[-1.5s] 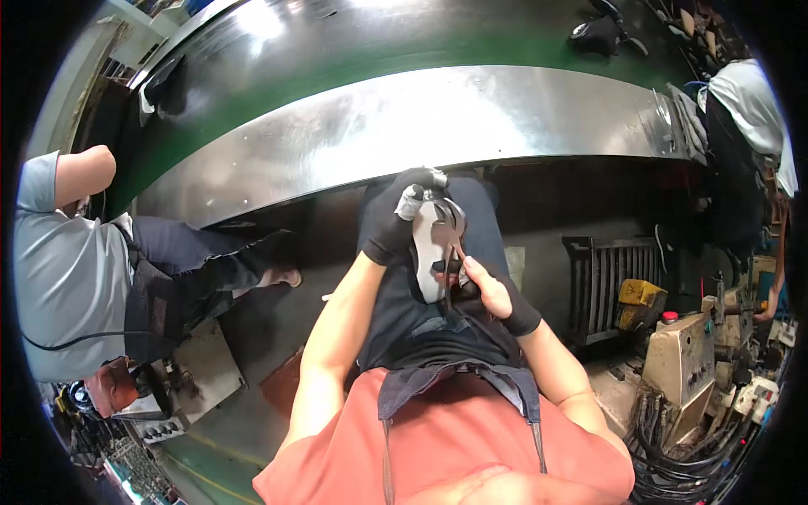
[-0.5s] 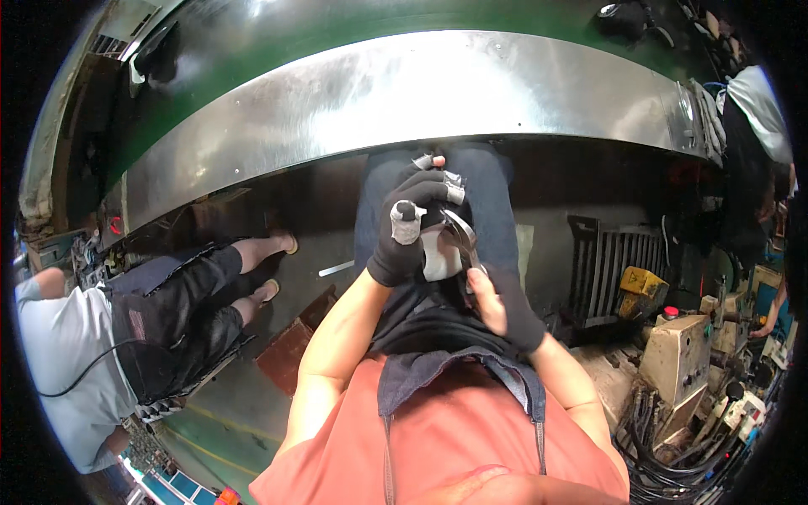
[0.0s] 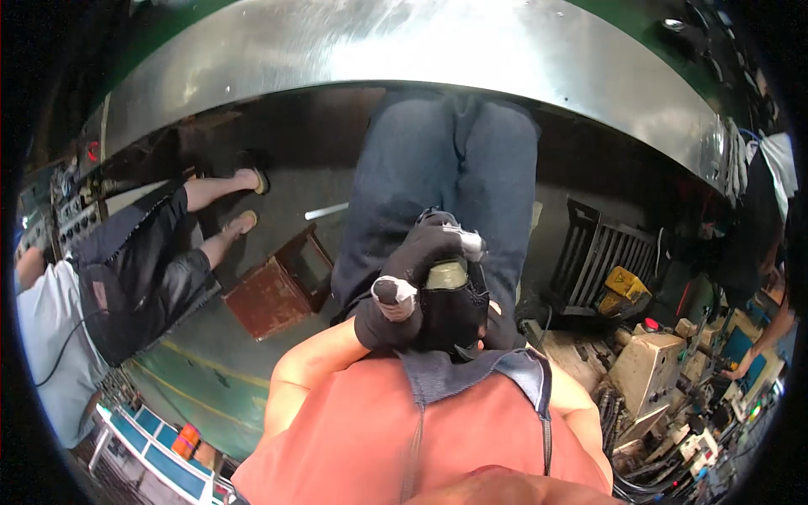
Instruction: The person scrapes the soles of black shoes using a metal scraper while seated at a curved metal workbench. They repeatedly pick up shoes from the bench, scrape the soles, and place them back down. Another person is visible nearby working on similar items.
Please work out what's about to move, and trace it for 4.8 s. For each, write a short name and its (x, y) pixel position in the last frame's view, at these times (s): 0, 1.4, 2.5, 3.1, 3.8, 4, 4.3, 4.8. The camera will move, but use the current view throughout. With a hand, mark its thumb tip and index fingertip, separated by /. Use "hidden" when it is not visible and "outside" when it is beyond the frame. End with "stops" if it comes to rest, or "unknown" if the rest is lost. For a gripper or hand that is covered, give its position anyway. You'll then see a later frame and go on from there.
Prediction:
metal pincer-like scraper tool: hidden (518, 186) (502, 205) (500, 230) (493, 235) (515, 228) (539, 251) (477, 242)
black leather shoe with white sole: (448, 284) (473, 201) (478, 173) (467, 197) (475, 196) (452, 209) (422, 206) (489, 180)
left hand: (389, 286)/(469, 244) (462, 230)/(432, 188) (458, 182)/(436, 148) (456, 265)/(420, 213) (461, 265)/(425, 209) (427, 282)/(403, 214) (440, 208)/(402, 140) (466, 244)/(434, 192)
right hand: (462, 327)/(457, 310) (531, 204)/(513, 212) (513, 221)/(529, 208) (508, 248)/(519, 250) (505, 250)/(515, 250) (516, 253)/(525, 259) (535, 276)/(539, 292) (488, 255)/(510, 242)

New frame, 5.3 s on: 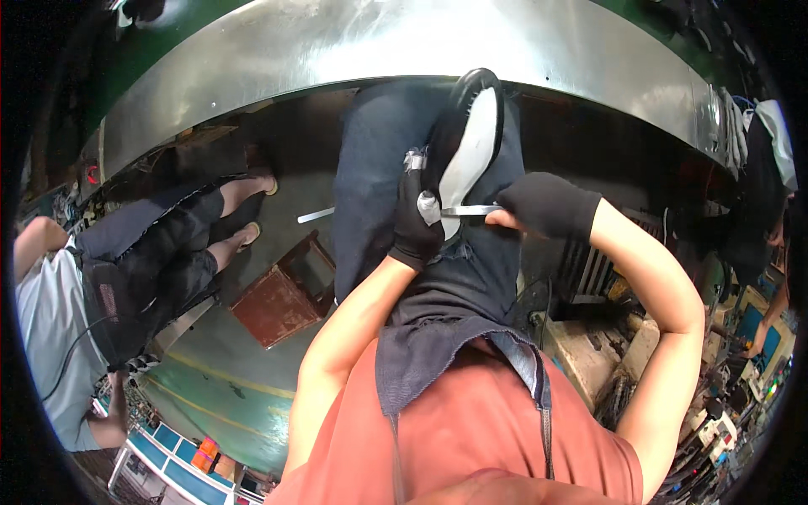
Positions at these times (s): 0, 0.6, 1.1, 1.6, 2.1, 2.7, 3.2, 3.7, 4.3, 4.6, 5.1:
metal pincer-like scraper tool: (477, 211) (481, 203) (512, 194) (453, 235) (481, 213) (500, 219) (502, 211) (512, 214) (502, 217) (505, 213) (495, 209)
black leather shoe with white sole: (467, 149) (465, 151) (469, 149) (469, 153) (468, 155) (484, 2) outside stops
left hand: (447, 195)/(410, 155) (409, 142)/(452, 147) (456, 167)/(438, 134) (464, 229)/(436, 145) (466, 179)/(452, 135) outside (438, 124)/(444, 107) outside outside (217, 1)/(207, 9) outside
right hand: (490, 224)/(515, 222) (493, 215)/(490, 229) (524, 222)/(547, 211) (473, 251)/(491, 236) (497, 233)/(504, 228) (507, 226)/(489, 248) (508, 223)/(490, 245) (517, 204)/(501, 228) (509, 190)/(495, 215) (510, 190)/(495, 215) (503, 200)/(486, 223)

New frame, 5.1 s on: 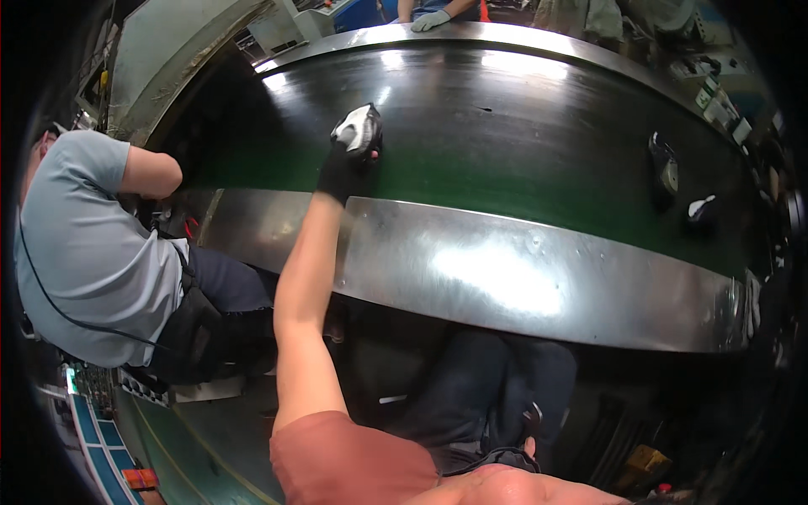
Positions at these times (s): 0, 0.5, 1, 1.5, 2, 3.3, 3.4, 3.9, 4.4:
metal pincer-like scraper tool: (530, 423) (548, 406) (548, 390) (519, 400) (529, 407) hidden hidden hidden hidden
black leather shoe with white sole: (359, 133) (457, 394) (509, 422) (503, 429) (510, 437) (486, 465) (478, 465) (479, 452) (468, 453)
left hand: (357, 138)/(371, 143) (452, 397)/(462, 365) (512, 370)/(520, 355) (490, 349)/(521, 360) (513, 372)/(535, 374) (462, 450)/(489, 408) (458, 453)/(483, 415) (503, 477)/(493, 432) (496, 483)/(484, 434)
right hand: (538, 418)/(521, 432) (545, 425)/(525, 418) (543, 411)/(525, 418) (522, 416)/(495, 415) (534, 420)/(513, 427) (485, 480)/(491, 471) (487, 489)/(493, 479) (492, 493)/(501, 480) (500, 495)/(510, 479)

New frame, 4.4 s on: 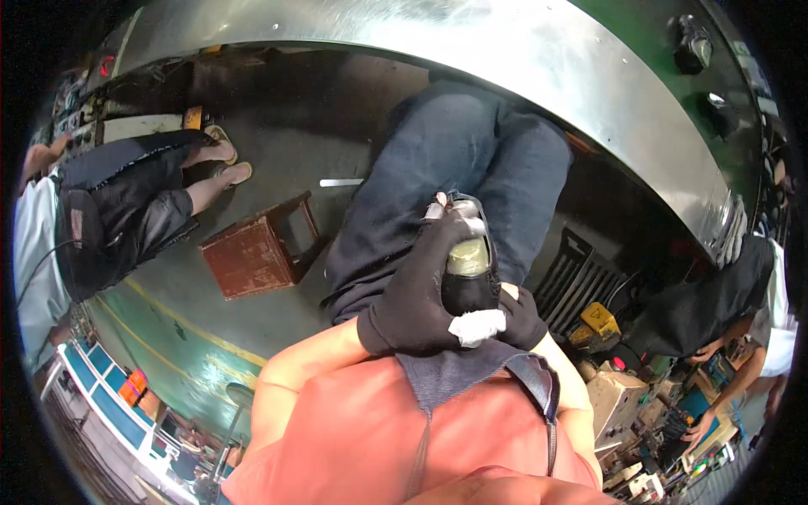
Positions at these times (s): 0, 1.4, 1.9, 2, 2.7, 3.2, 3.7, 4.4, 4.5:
metal pincer-like scraper tool: hidden (513, 201) (518, 207) (527, 198) (503, 262) (522, 262) (534, 270) (503, 236) (502, 231)
black leather shoe with white sole: (468, 263) (495, 190) (490, 195) (488, 194) (488, 193) (482, 211) (497, 198) (506, 179) (501, 175)
left hand: (494, 319)/(480, 234) (483, 222)/(457, 164) (478, 168)/(469, 140) (481, 173)/(474, 140) (449, 219)/(447, 206) (430, 277)/(429, 207) (454, 218)/(454, 183) (466, 203)/(448, 162) (469, 205)/(449, 162)
right hand: (477, 331)/(489, 309) (523, 218)/(536, 228) (532, 215)/(536, 242) (539, 220)/(559, 231) (507, 277)/(506, 292) (528, 289)/(533, 294) (539, 297)/(533, 305) (516, 251)/(533, 261) (520, 253)/(538, 259)

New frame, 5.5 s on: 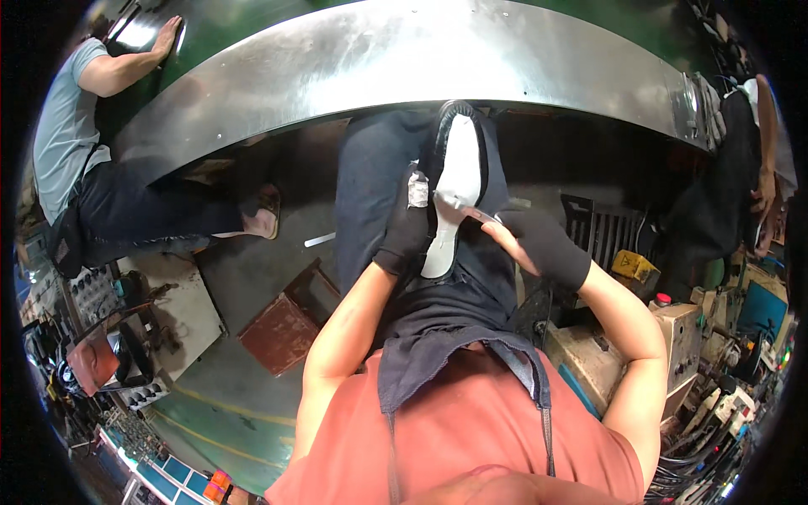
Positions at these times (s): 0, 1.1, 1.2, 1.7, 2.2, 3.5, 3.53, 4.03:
metal pincer-like scraper tool: (471, 212) (460, 226) (452, 258) (493, 232) (488, 225) (509, 206) (515, 205) (582, 189)
black leather shoe with white sole: (454, 183) (447, 189) (450, 188) (438, 64) outside outside outside outside
left hand: (413, 178)/(442, 183) (456, 236)/(419, 165) (455, 240)/(422, 166) (441, 58)/(434, 41) (499, 81)/(495, 73) outside outside (435, 94)/(442, 63)
right hand: (487, 236)/(499, 234) (470, 248)/(499, 236) (466, 257)/(490, 242) (501, 238)/(483, 264) (495, 231)/(486, 259) (520, 212)/(492, 231) (527, 213)/(498, 230) (601, 204)/(559, 218)

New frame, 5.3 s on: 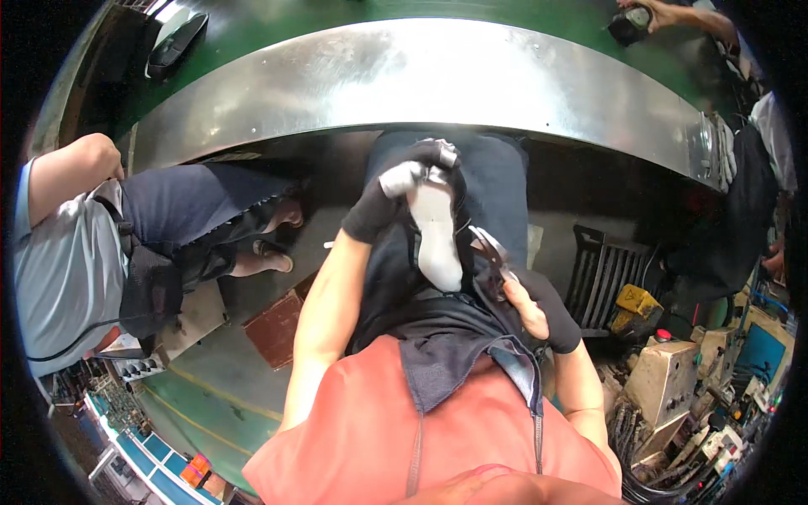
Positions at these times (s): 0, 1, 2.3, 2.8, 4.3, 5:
metal pincer-like scraper tool: (495, 259) hidden (526, 250) (495, 229) (491, 220) (433, 308)
black leather shoe with white sole: (437, 225) (466, 319) (471, 208) (474, 206) (476, 186) (466, 194)
left hand: (431, 178)/(452, 161) (449, 326)/(473, 275) (472, 221)/(442, 177) (447, 238)/(436, 205) (451, 192)/(449, 176) (441, 216)/(441, 182)
right hand: (505, 280)/(492, 286) (481, 364)/(463, 347) (537, 270)/(537, 281) (509, 241)/(531, 251) (504, 240)/(524, 233) (454, 305)/(474, 284)

